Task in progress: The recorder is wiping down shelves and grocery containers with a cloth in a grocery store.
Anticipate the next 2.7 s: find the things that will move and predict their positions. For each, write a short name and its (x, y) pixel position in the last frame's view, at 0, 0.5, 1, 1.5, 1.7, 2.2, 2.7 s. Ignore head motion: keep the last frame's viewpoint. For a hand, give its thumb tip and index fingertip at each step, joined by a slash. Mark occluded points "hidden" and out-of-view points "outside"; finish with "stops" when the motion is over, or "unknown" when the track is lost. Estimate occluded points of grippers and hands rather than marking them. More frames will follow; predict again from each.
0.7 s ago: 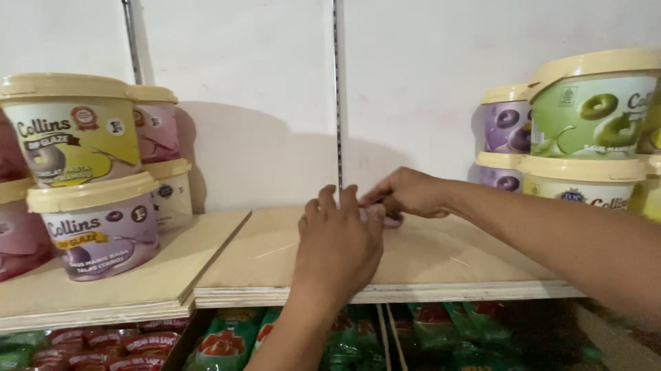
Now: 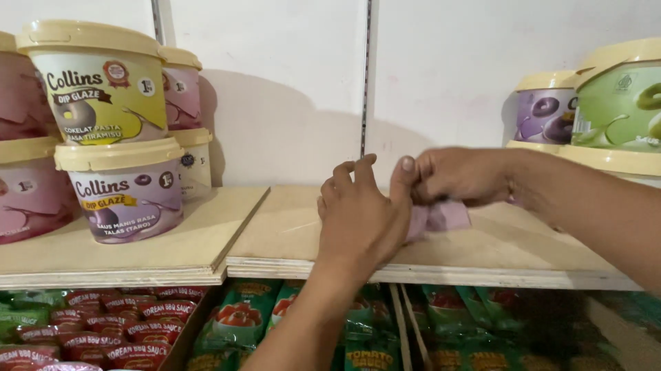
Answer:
small pink cloth: (436, 218) (338, 212) (336, 189) (305, 210) (299, 214) (343, 209) (371, 206)
left hand: (407, 170)/(363, 159) (301, 182)/(281, 190) (265, 145)/(274, 184) (250, 144)/(262, 181) stops
right hand: (416, 200)/(410, 207) (356, 223)/(352, 219) (350, 197)/(347, 196) (285, 189)/(284, 181) (284, 218)/(292, 214) (337, 214)/(329, 211) (362, 222)/(360, 225)

